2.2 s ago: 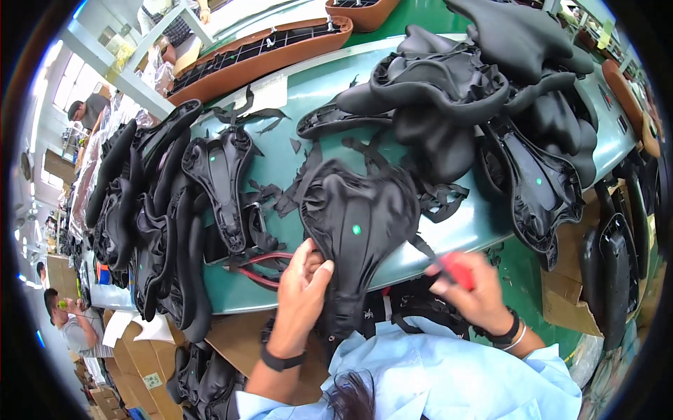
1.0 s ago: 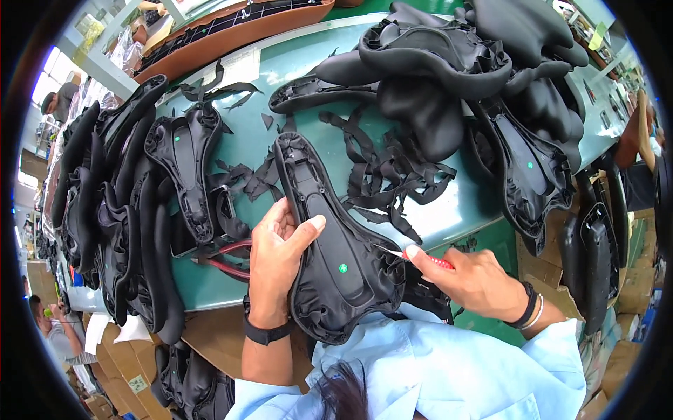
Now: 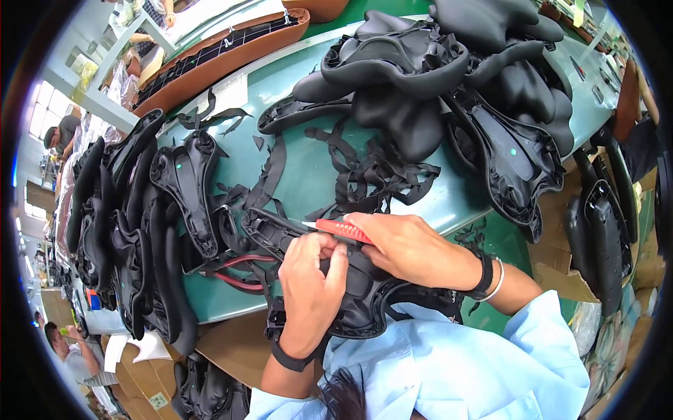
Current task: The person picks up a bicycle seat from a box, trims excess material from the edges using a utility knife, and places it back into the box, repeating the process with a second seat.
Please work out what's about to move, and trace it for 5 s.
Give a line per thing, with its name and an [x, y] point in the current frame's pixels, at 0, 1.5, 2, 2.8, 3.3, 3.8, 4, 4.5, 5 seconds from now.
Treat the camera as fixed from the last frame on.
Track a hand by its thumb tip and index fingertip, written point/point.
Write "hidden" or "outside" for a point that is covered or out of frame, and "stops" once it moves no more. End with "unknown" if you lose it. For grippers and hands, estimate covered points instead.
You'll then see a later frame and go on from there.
black bicycle seat with green sticker: [349, 281] [347, 266] [307, 276] [321, 291] [318, 293] [317, 275] [317, 274] [308, 271] [341, 270]
red utility knife: [342, 230] [426, 263] [422, 257] [391, 281] [352, 255] [336, 220] [350, 216] [337, 229] [347, 197]
left hand: [338, 248]/[332, 246] [352, 240]/[328, 201] [290, 273]/[287, 259] [311, 298]/[286, 278] [305, 293]/[286, 277] [304, 277]/[282, 261] [303, 278]/[282, 262] [307, 286]/[321, 277] [320, 227]/[313, 234]
right hand: [365, 253]/[352, 211] [432, 288]/[431, 247] [426, 273]/[422, 237] [403, 309]/[401, 264] [363, 289]/[345, 248] [360, 229]/[340, 204] [362, 236]/[346, 213] [332, 271]/[326, 246] [354, 222]/[344, 185]

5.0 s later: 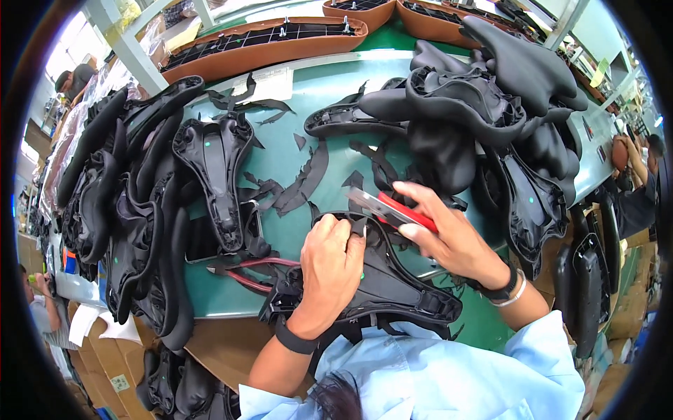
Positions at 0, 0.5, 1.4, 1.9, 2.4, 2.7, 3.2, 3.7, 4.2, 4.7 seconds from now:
black bicycle seat with green sticker: [373, 281] [366, 275] outside hidden hidden hidden hidden hidden hidden hidden
black bicycle seat with green sticker: [216, 168] [216, 168] [216, 168] [216, 168] [217, 169] [270, 147] [308, 158] [365, 259] [374, 256] [373, 247]
red utility knife: [397, 212] [421, 283] [413, 277] [422, 240] [418, 244] [420, 243] [444, 247] [454, 267] [402, 217] [400, 217]
left hand: [361, 236]/[351, 242] [270, 211]/[286, 231] outside [360, 318]/[351, 298] [218, 166]/[199, 176] [250, 171]/[250, 176] [283, 167]/[301, 179] [383, 262]/[372, 254] [368, 215]/[360, 213] [357, 219]/[353, 224]
right hand: [401, 237]/[396, 200] [427, 305]/[421, 267] [394, 288]/[393, 259] [409, 254]/[414, 237] [411, 258]/[414, 241] [409, 256]/[412, 239] [426, 263]/[432, 242] [443, 289]/[448, 265] [415, 246]/[410, 201] [414, 248]/[402, 204]

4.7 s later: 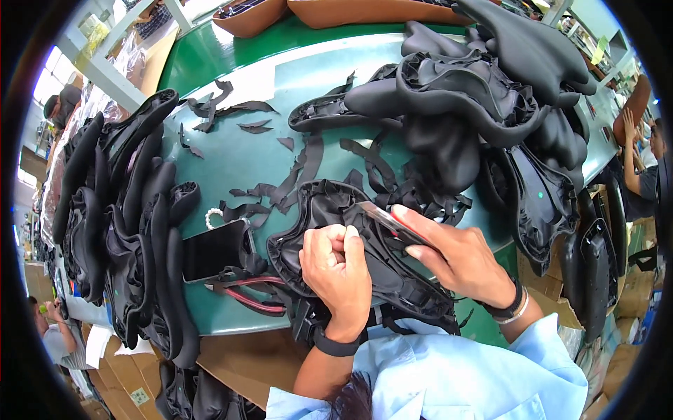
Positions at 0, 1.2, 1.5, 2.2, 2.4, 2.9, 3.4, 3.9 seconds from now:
black bicycle seat with green sticker: [370, 257] [356, 253] [341, 251] [376, 282] [368, 283] [348, 287] [345, 299] [356, 302]
red utility knife: [396, 226] [424, 294] [423, 268] [446, 241] [443, 254] [432, 276] [431, 288] [414, 223]
left hand: [351, 230]/[346, 236] [330, 267]/[325, 263] [334, 294]/[329, 286] [357, 251]/[363, 236] [334, 266]/[309, 257] [328, 262]/[323, 244] [331, 284]/[319, 261] [333, 291]/[308, 281]
right hand: [413, 256]/[397, 212] [445, 318]/[434, 279] [412, 307]/[415, 261] [431, 273]/[444, 233] [426, 284]/[439, 242] [445, 287]/[414, 276] [424, 299]/[418, 267] [413, 255]/[409, 217]

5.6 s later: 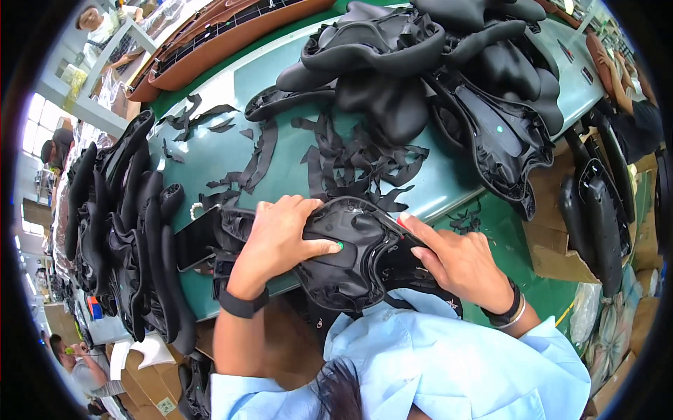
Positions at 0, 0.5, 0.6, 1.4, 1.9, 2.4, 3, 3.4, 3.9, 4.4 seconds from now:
black bicycle seat with green sticker: [331, 250] [306, 269] [308, 267] [316, 273] [324, 278] [317, 250] [335, 247] [318, 251] [218, 328] [205, 390]
red utility knife: [410, 231] [405, 227] [392, 223] [388, 240] [396, 218] [325, 195] [346, 187] [389, 197] [366, 250] [383, 232]
left hand: [335, 240]/[314, 196] [299, 270]/[283, 253] [300, 270]/[283, 252] [313, 278]/[288, 256] [320, 285]/[290, 270] [335, 286]/[356, 288] [313, 187]/[310, 198] [383, 323]/[373, 308] [250, 354]/[243, 336] [197, 401]/[196, 401]
right hand: [421, 254]/[409, 214] [413, 243]/[399, 209] [408, 242]/[390, 208] [404, 270]/[388, 230] [392, 252]/[393, 197] [330, 231]/[320, 192] [376, 207]/[347, 167] [386, 229]/[385, 195] [354, 273]/[351, 244] [380, 245]/[379, 220]

